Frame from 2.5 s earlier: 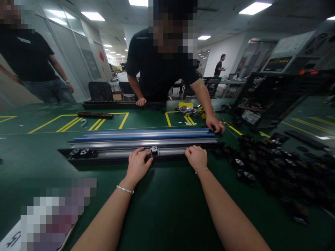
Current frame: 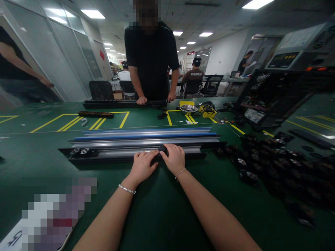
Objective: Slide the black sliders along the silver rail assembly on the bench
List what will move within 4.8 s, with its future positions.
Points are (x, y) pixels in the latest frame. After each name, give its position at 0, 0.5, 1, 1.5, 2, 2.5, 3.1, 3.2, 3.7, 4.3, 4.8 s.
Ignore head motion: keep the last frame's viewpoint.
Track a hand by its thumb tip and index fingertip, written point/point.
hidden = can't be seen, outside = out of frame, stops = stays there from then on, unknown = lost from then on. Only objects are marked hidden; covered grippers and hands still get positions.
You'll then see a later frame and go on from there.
black slider with metal insert: (163, 149) (163, 149) (165, 149) (167, 148) (169, 149) (170, 149) (174, 149) (174, 149) (177, 148) (180, 148) (182, 147)
right hand: (162, 151)/(163, 145) (162, 151)/(164, 145) (164, 151)/(165, 146) (167, 150)/(167, 146) (168, 150)/(169, 147) (170, 150)/(170, 146) (174, 150)/(174, 145) (174, 150)/(174, 145) (177, 150)/(177, 144) (179, 150)/(180, 145) (181, 150)/(182, 144)

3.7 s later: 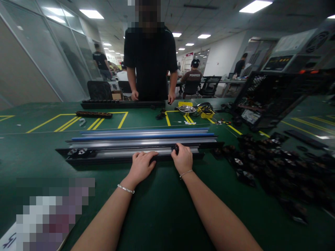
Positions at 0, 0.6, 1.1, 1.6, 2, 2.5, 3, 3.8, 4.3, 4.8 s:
black slider with metal insert: (175, 149) (178, 148) (180, 148) (182, 148) (183, 148) (186, 148) (189, 147) (196, 147) (201, 146) (205, 146)
right hand: (175, 150)/(176, 145) (178, 150)/(178, 145) (179, 150)/(180, 144) (181, 150)/(182, 144) (182, 150)/(182, 145) (186, 149)/(186, 144) (188, 149)/(188, 144) (195, 149)/(196, 143) (200, 148)/(200, 143) (203, 149)/(204, 143)

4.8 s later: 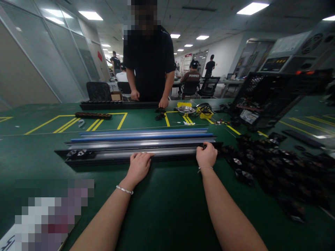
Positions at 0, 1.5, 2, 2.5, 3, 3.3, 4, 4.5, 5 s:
black slider with metal insert: (84, 153) (84, 153) (84, 153) (85, 154) (88, 154) (90, 154) (93, 154) (95, 155) (99, 154)
left hand: (149, 159)/(154, 156) (116, 151)/(106, 147) (105, 154)/(94, 153) (105, 154)/(94, 153) (105, 154)/(100, 153) (106, 154)/(101, 152) (106, 153)/(104, 152) (109, 153)/(106, 152) (111, 153)/(108, 151)
right hand: (203, 149)/(203, 143) (187, 148)/(185, 142) (187, 149)/(184, 143) (187, 149)/(184, 143) (187, 149)/(184, 143) (187, 149)/(184, 143) (181, 153)/(180, 148) (180, 156)/(182, 155) (180, 156)/(183, 156)

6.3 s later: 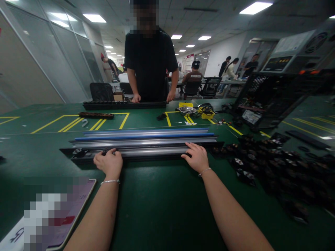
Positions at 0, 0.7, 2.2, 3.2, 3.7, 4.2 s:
black slider with metal insert: (105, 152) (108, 152) (113, 151) (118, 150) (120, 150) (122, 149)
left hand: (115, 152)/(114, 149) (118, 152)/(117, 150) (121, 152)/(120, 149) (125, 152)/(125, 151) (127, 151)/(127, 151) (129, 151)/(129, 151)

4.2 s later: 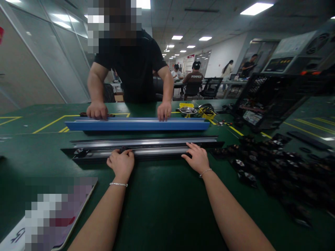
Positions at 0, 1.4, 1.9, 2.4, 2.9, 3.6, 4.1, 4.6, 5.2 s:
black slider with metal insert: (123, 150) (131, 150) (133, 149) (134, 149) (136, 149) (137, 149) (138, 149) (142, 148) (144, 149)
left hand: (129, 152)/(129, 151) (137, 152)/(137, 151) (139, 151)/(138, 152) (140, 152)/(140, 152) (142, 152)/(141, 152) (143, 152)/(143, 151) (144, 152)/(144, 151) (148, 153)/(148, 151) (149, 154)/(149, 150)

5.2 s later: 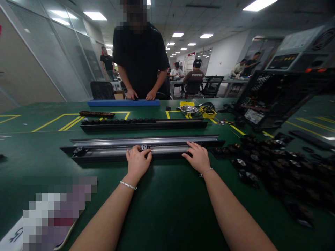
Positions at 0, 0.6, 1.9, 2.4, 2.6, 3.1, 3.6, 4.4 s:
black slider with metal insert: (144, 148) (150, 148) (156, 148) (160, 148) (161, 149) (161, 148) (164, 148) (169, 148)
left hand: (150, 153)/(149, 149) (154, 154)/(155, 150) (154, 155)/(152, 153) (156, 157)/(154, 155) (156, 157)/(155, 155) (155, 159)/(153, 157) stops
right hand: (183, 154)/(186, 155) (183, 154)/(185, 154) (183, 154)/(185, 154) (177, 153)/(177, 150) (172, 153)/(173, 148) (159, 150)/(161, 144) (163, 149)/(163, 144) (168, 148)/(168, 144)

